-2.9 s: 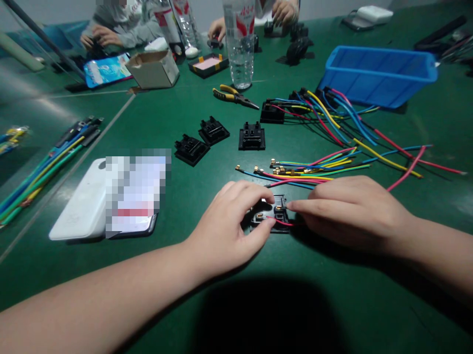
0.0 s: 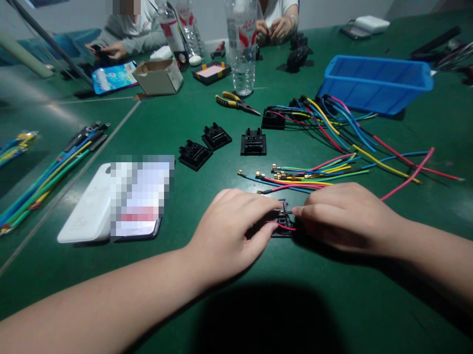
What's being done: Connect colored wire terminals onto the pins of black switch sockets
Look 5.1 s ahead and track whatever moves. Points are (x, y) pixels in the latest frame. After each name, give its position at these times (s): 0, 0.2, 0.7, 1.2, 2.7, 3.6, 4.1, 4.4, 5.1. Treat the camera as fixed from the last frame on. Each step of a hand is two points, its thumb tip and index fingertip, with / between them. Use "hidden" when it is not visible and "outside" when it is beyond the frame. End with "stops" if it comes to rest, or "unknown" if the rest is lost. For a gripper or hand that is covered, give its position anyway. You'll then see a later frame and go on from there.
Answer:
black switch socket: (276, 218) (278, 219) (280, 220) (279, 221) (275, 236) stops
long red wire: (386, 197) (383, 195) (383, 197) (332, 232) stops
long blue wire: (278, 185) (278, 185) (278, 185) (278, 185) (278, 185) (284, 187) (287, 188) (286, 188) (289, 193)
short red wire with black-sleeved terminal: (294, 187) (294, 187) (294, 187) (294, 187) (291, 189) (294, 214) stops
left hand: (275, 225)/(282, 210) (276, 226)/(285, 217) (275, 225)/(284, 220) (275, 226)/(285, 224) (256, 200)/(259, 189) (258, 206)/(266, 202) (254, 204)/(261, 190) (249, 201)/(248, 172) (242, 192)/(249, 173)
right hand: (303, 220)/(297, 223) (302, 221)/(292, 220) (305, 223)/(303, 230) (310, 184)/(305, 184) (307, 195)/(302, 193) (297, 192)/(295, 189) (301, 190)/(301, 191) (303, 190)/(303, 193) (305, 196)/(307, 199)

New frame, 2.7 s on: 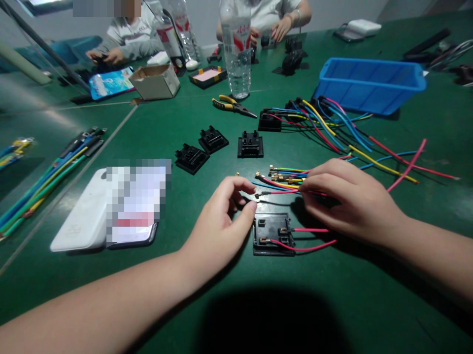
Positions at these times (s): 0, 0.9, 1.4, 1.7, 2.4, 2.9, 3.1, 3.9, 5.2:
long blue wire: (277, 188) (281, 190) (284, 190) (284, 190) (287, 196) (287, 196) (288, 194) (286, 191) (290, 209)
short red wire with black-sleeved terminal: (288, 192) (291, 217) stops
left hand: (253, 203)/(256, 192) (256, 209)/(263, 206) (251, 207)/(258, 193) (247, 204)/(244, 175) (239, 196)/(246, 177) (242, 197)/(249, 180) (238, 192)/(244, 177) (245, 192)/(247, 179) (265, 212)/(269, 213)
right hand: (305, 197)/(299, 195) (294, 195)/(293, 191) (298, 192)/(299, 194) (301, 193)/(301, 195) (303, 198)/(305, 202) (299, 203)/(309, 208) (298, 203)/(298, 195) (300, 197)/(303, 198) (298, 208)/(295, 206)

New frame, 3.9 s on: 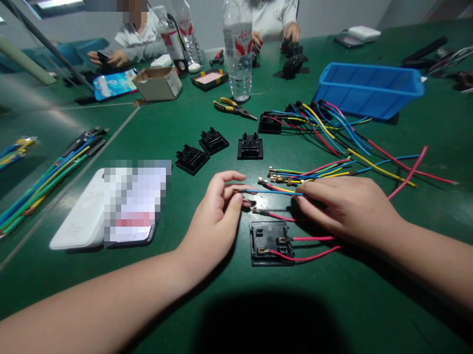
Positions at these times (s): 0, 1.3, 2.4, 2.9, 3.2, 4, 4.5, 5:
black switch socket: (271, 243) (271, 243) (263, 224) (259, 222) (259, 220) (260, 221) (261, 233) (264, 242)
long blue wire: (285, 193) (289, 211) (302, 199) (290, 217) (288, 215) (284, 220) (287, 233) (290, 242)
left hand: (243, 193)/(245, 180) (263, 214)/(268, 214) (278, 235)/(265, 220) (269, 228)/(266, 217) (269, 226)/(267, 215) (262, 220)/(267, 220) (279, 242)/(273, 232) (280, 248)/(275, 243)
right hand: (299, 199)/(302, 201) (296, 210)/(294, 208) (306, 207)/(295, 200) (303, 218)/(285, 210) (301, 216)/(289, 211) (306, 227)/(283, 220) (302, 233)/(305, 242) (306, 245)/(306, 249)

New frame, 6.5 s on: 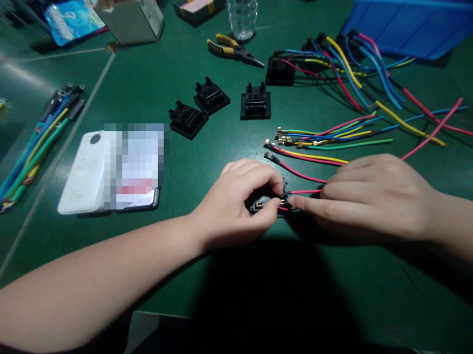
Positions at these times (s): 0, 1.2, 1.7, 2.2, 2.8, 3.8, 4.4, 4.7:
black switch socket: (266, 203) (266, 198) (265, 190) (268, 192) stops
long red wire: (314, 192) (314, 192) (396, 156) (387, 157) (384, 160) (384, 158) (384, 158) (380, 159)
long blue wire: (290, 205) (290, 202) (288, 189) hidden hidden hidden hidden hidden
left hand: (275, 199)/(279, 199) (280, 197)/(282, 195) (280, 199)/(284, 178) (278, 198)/(283, 174) (278, 198)/(285, 177) (277, 200)/(283, 179) stops
right hand: (312, 209)/(290, 202) (311, 204)/(296, 204) (305, 197)/(289, 199) (303, 200)/(286, 199) (303, 202)/(284, 200) (302, 204)/(283, 198) (307, 214)/(285, 202) (307, 211)/(284, 202)

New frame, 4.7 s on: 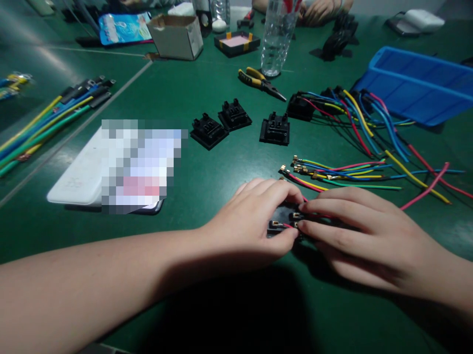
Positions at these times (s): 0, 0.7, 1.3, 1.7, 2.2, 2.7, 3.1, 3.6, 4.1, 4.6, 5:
black switch socket: (282, 219) (285, 220) (284, 220) (283, 227) (284, 229) stops
long red wire: (405, 206) (417, 203) (418, 211) (422, 212) (332, 230) (341, 223) stops
long blue wire: hidden hidden (303, 233) (315, 236) (332, 241) (338, 234) (338, 235) (338, 234) (339, 234) (336, 234) (335, 234)
bunch of short colored wires: (338, 171) (338, 171) (338, 171) (338, 171) (338, 171) (317, 172) (316, 177) (317, 178) (314, 173) stops
left hand: (293, 227)/(303, 209) (294, 227)/(302, 207) (293, 225)/(302, 208) (289, 223)/(299, 210) (298, 233)/(300, 218) (311, 263)/(304, 222) (305, 258)/(305, 224) (307, 258)/(304, 224) (304, 254)/(304, 223) stops
right hand: (322, 246)/(299, 232) (318, 229)/(307, 217) (318, 232)/(304, 227) (316, 238)/(300, 225) (338, 199)/(326, 193) (329, 186)/(327, 169) (330, 186)/(327, 187) (335, 184)/(328, 180) (329, 187)/(323, 191) (334, 183)/(328, 184) (338, 183)/(326, 182)

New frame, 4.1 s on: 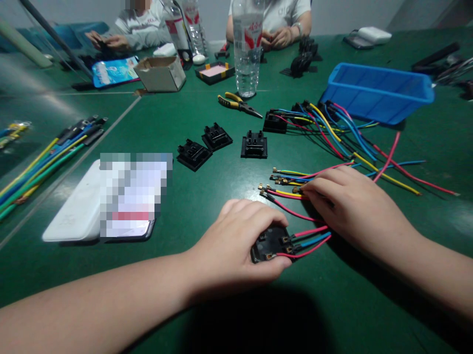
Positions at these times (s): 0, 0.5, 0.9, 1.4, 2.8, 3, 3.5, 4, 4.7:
right hand: (308, 194)/(305, 197) (311, 189)/(307, 191) (314, 189)/(304, 189) (300, 197)/(302, 195) (309, 191)/(303, 188) (308, 190)/(306, 193) (306, 190)/(301, 189) (313, 184)/(306, 181) (303, 189)/(300, 174)

